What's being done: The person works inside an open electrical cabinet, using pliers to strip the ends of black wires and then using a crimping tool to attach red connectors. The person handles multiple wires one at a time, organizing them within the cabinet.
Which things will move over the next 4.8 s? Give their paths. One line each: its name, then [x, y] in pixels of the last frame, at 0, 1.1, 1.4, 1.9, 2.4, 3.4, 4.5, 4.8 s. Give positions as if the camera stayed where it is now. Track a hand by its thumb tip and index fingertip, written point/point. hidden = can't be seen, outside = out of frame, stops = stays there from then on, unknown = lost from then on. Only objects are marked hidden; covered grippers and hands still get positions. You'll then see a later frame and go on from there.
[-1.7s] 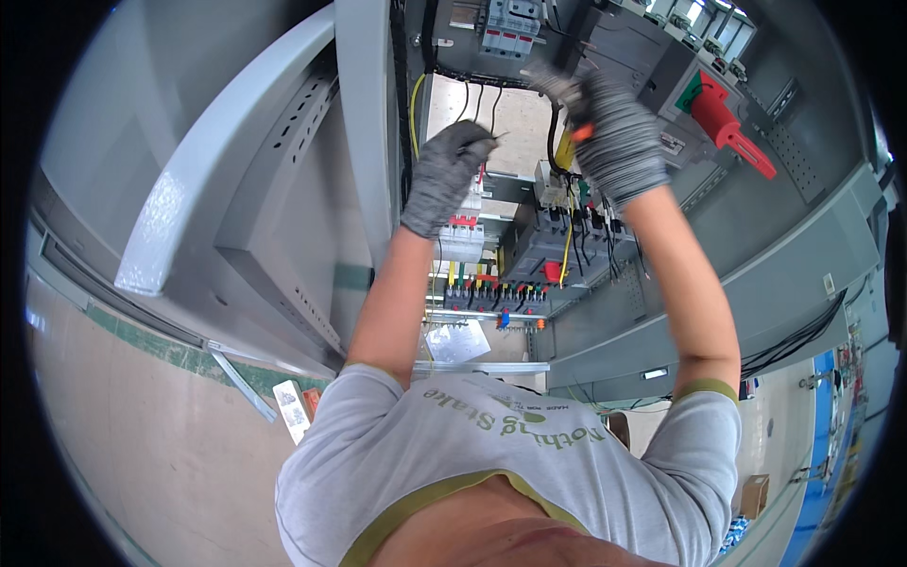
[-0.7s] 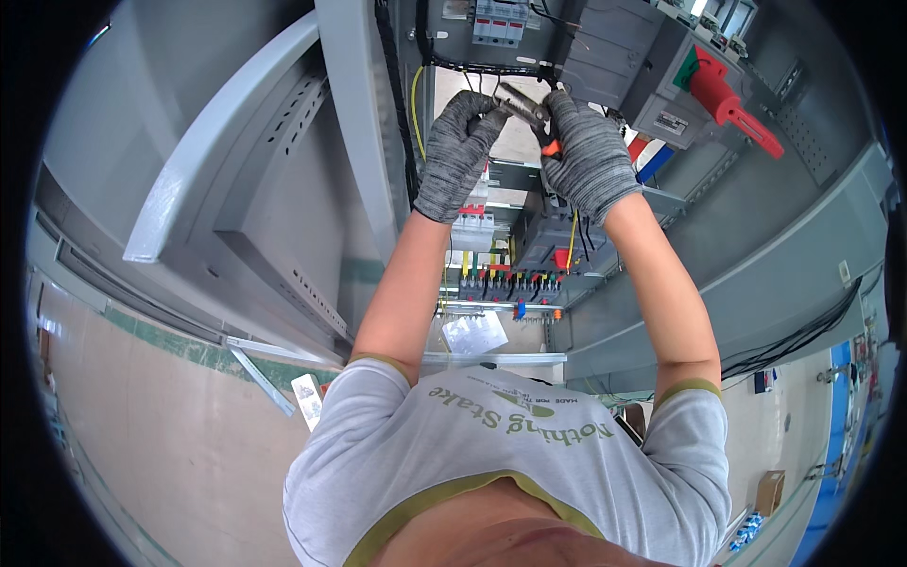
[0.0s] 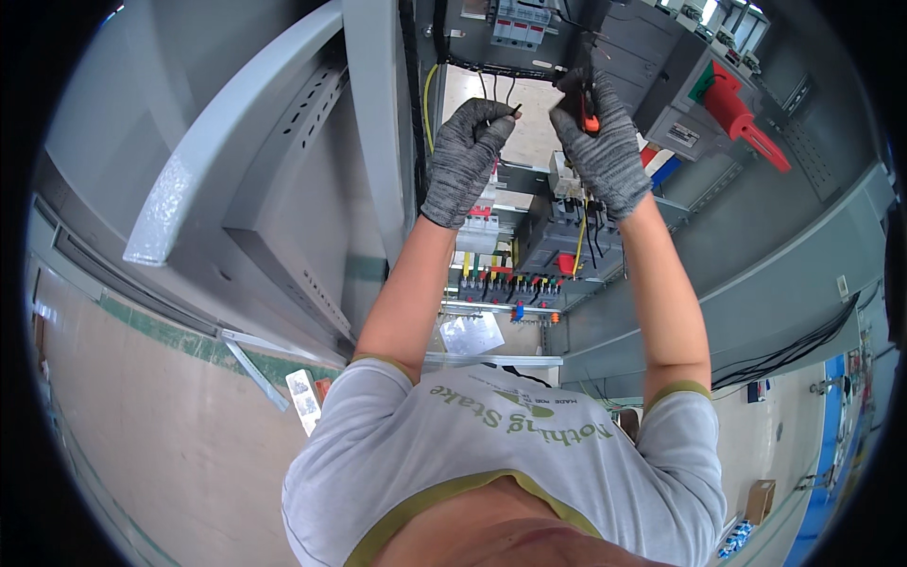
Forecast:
orange-handled wire stripping pliers: [584, 99] [534, 129] [535, 125] [543, 135] [490, 126] [580, 334] [521, 465] [532, 494]
short black wire: [509, 96] [511, 92] [511, 90] [511, 92] [491, 86] hidden hidden hidden
left hand: [514, 123]/[516, 116] [508, 122]/[510, 115] [509, 120]/[511, 115] [508, 121]/[513, 117] [499, 134]/[499, 118] [479, 222]/[476, 195] [462, 435]/[466, 427] [467, 447]/[472, 439]
right hand: [549, 118]/[560, 91] [554, 161]/[552, 121] [558, 157]/[556, 120] [552, 156]/[555, 118] [528, 134]/[500, 89] [562, 359]/[549, 337] [506, 460]/[502, 461] [522, 484]/[515, 483]

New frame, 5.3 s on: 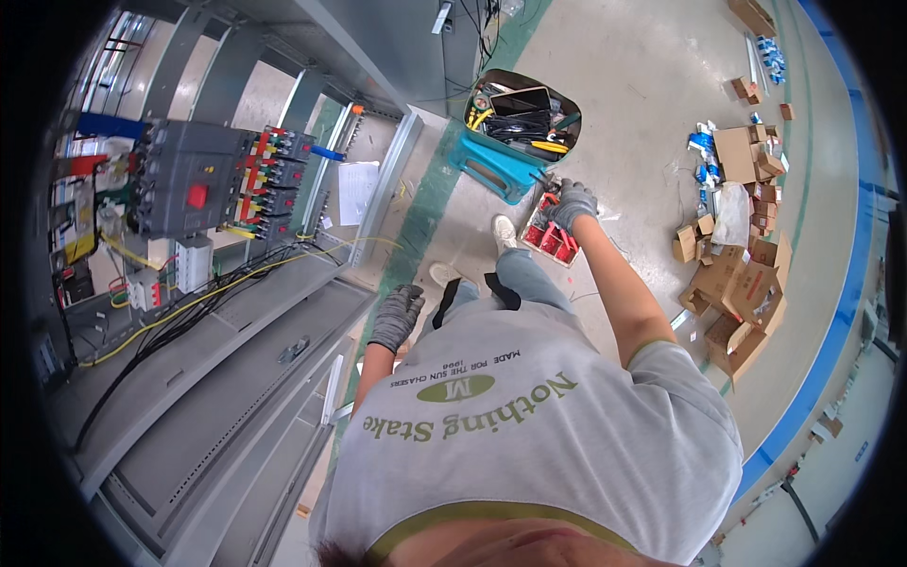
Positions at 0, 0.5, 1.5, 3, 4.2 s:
orange-handled wire stripping pliers: [554, 187] [554, 133] [541, 143] [541, 143] hidden
left hand: [419, 300]/[416, 292] [441, 311]/[438, 307] [452, 294]/[449, 291] [460, 318]/[460, 314] [513, 284]/[515, 281]
right hand: [547, 208]/[565, 186] [542, 163]/[554, 136] [555, 149]/[551, 140] [554, 297]/[552, 297] [525, 242]/[525, 234]

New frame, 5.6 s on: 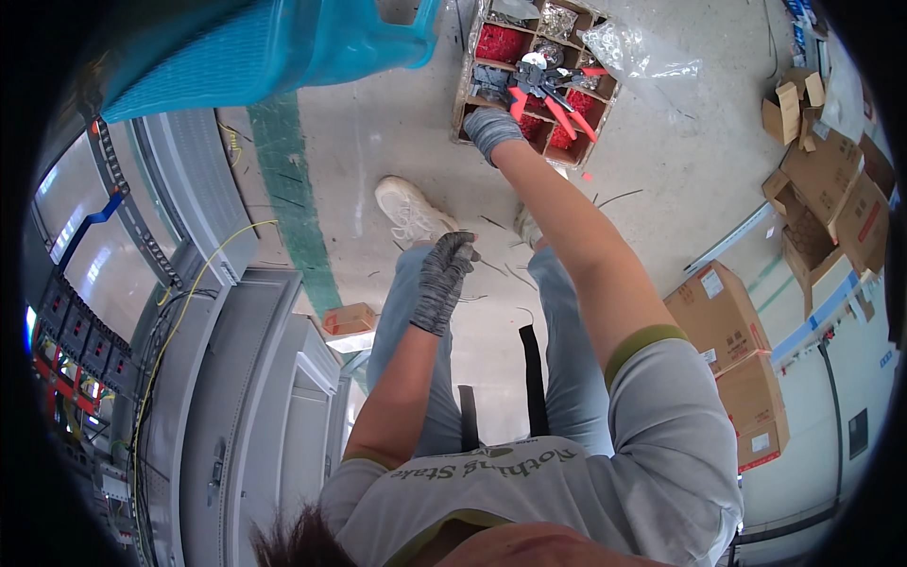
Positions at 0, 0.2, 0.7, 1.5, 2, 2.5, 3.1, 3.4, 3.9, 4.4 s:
handful of red connectors: hidden hidden hidden hidden hidden hidden hidden [528, 139] [512, 191] [505, 192]
left hand: [472, 250]/[475, 238] [456, 222]/[462, 214] [455, 192]/[463, 184] [459, 192]/[470, 186] [467, 195]/[477, 189] [468, 195]/[478, 191] [476, 193]/[487, 189] [483, 180]/[491, 173] [495, 163]/[525, 173] [491, 162]/[516, 170]
right hand: [469, 114]/[468, 112] [483, 125]/[476, 121] [491, 129]/[480, 122] [472, 131]/[469, 121] [528, 144]/[525, 129] [515, 134]/[520, 130] [531, 137]/[526, 131] [530, 141]/[530, 136] [520, 209]/[516, 198] [527, 213]/[523, 201]

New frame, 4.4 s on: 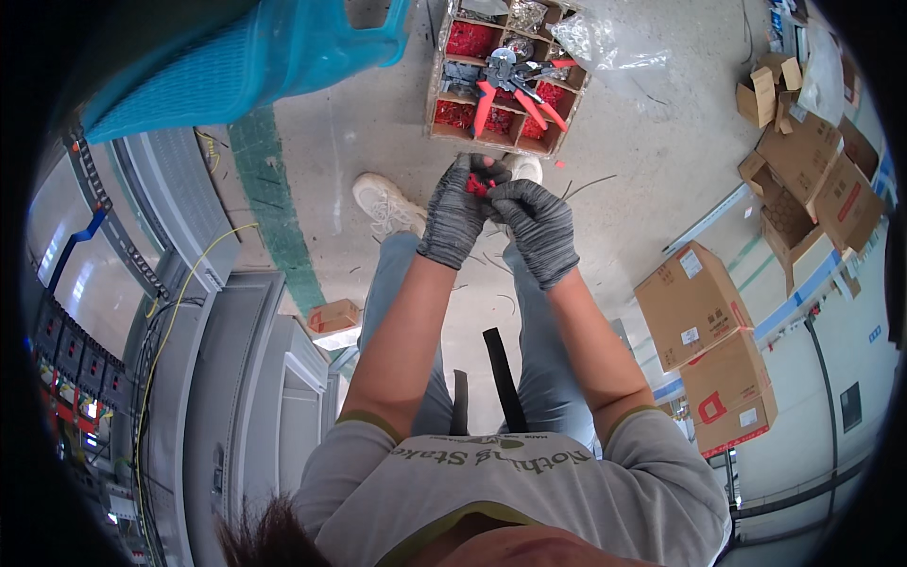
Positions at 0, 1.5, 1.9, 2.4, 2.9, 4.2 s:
red-handled black crimping tool: [506, 82] [587, 158] outside hidden hidden hidden
left hand: [463, 157]/[488, 163] [429, 268]/[440, 253] outside unknown
right hand: [499, 205]/[495, 194] [596, 189]/[593, 175] outside unknown

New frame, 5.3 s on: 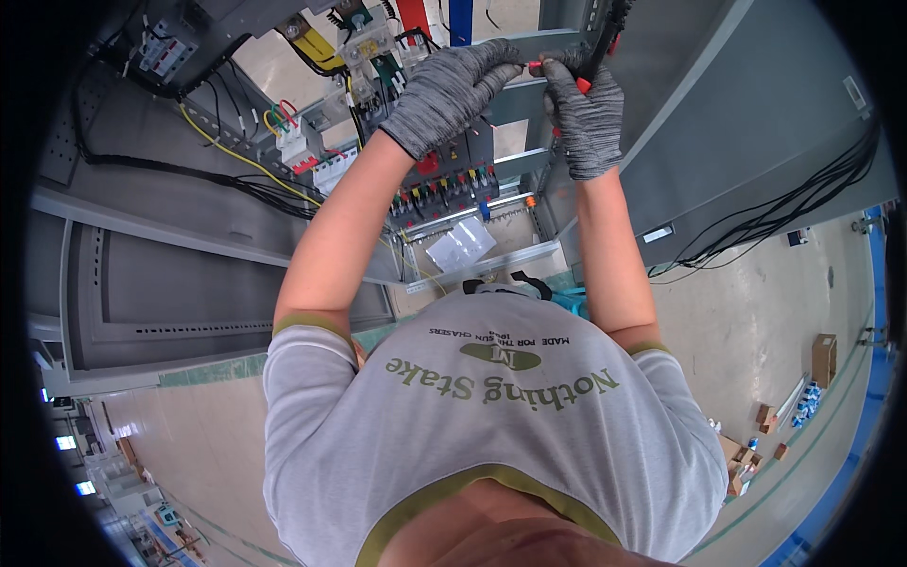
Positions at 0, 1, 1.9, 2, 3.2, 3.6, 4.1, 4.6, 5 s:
red-handled black crimping tool: [601, 47] [584, 43] [554, 247] [557, 260] [538, 91] [539, 91] [533, 95] [587, 162] [521, 199]
black wire: [519, 65] [516, 68] [479, 69] [483, 68] [481, 44] [483, 45] [492, 46] [489, 90] [489, 90]
red connector: [536, 65] [530, 67] [497, 65] [490, 74] [493, 41] [492, 42] [499, 45] [518, 99] [518, 99]
left hand: [515, 74]/[510, 63] [517, 73]/[511, 60] [491, 66]/[482, 66] [478, 60]/[473, 63] [484, 57]/[484, 54] [486, 58]/[490, 53] [491, 56]/[491, 56] [502, 155]/[509, 138] [516, 202]/[520, 181]
right hand: [546, 63]/[543, 60] [545, 64]/[541, 62] [580, 277]/[568, 258] [563, 291]/[546, 265] [559, 135]/[577, 66] [567, 128]/[565, 84] [544, 129]/[547, 95] [551, 181]/[544, 165] [514, 224]/[522, 185]

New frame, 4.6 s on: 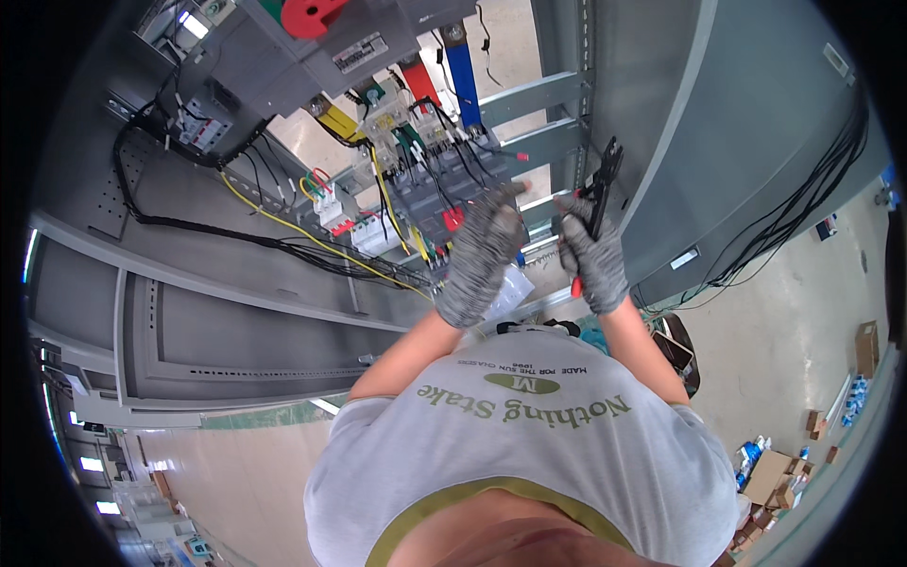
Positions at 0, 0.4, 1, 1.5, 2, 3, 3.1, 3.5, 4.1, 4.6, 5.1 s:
red-handled black crimping tool: [598, 203] [541, 245] [562, 229] [594, 230] [623, 207] [592, 103] [593, 105] [584, 97] [638, 238] [574, 304] [573, 152]
black wire: [478, 159] [478, 159] [478, 159] [478, 159] [478, 163] [520, 110] [519, 111] [514, 112] [507, 111] [507, 107] [500, 110]
red connector: hidden hidden hidden [545, 254] [569, 227] [535, 104] [534, 104] [524, 108] [520, 108] [517, 102] [510, 106]
left hand: [515, 208]/[522, 191] [535, 248]/[539, 228] [527, 243]/[543, 237] [529, 250]/[540, 249] [489, 168]/[491, 154] [513, 120]/[507, 110] [513, 120]/[507, 110] [512, 119]/[509, 108] [509, 117]/[509, 115] [508, 110]/[511, 111] [502, 114]/[505, 116]
right hand: [567, 225]/[559, 211] [537, 268]/[541, 232] [536, 270]/[539, 255] [549, 263]/[553, 257] [581, 228]/[574, 214] [545, 99]/[544, 92] [544, 101]/[543, 94] [534, 104]/[532, 97] [633, 266]/[647, 243] [565, 356]/[556, 327] [596, 201]/[597, 133]

